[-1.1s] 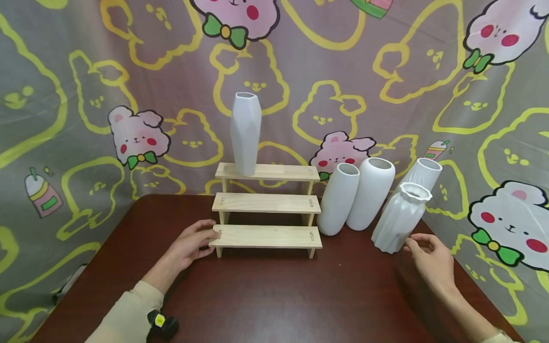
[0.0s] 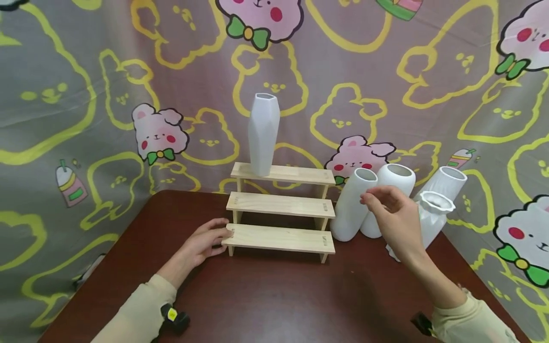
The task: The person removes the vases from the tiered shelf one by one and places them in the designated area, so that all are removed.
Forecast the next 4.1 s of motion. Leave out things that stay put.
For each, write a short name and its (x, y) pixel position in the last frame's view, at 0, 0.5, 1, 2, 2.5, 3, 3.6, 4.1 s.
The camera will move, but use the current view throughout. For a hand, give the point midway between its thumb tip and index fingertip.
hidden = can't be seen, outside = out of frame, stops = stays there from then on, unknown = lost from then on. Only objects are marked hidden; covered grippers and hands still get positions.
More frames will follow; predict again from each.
white faceted vase: (263, 134) (263, 134) (263, 134) (263, 132) (264, 133) (271, 138) (299, 161) (318, 185)
right hand: (366, 194) (310, 173) (270, 157) (257, 153) (257, 154) (264, 159) (287, 184) (304, 207)

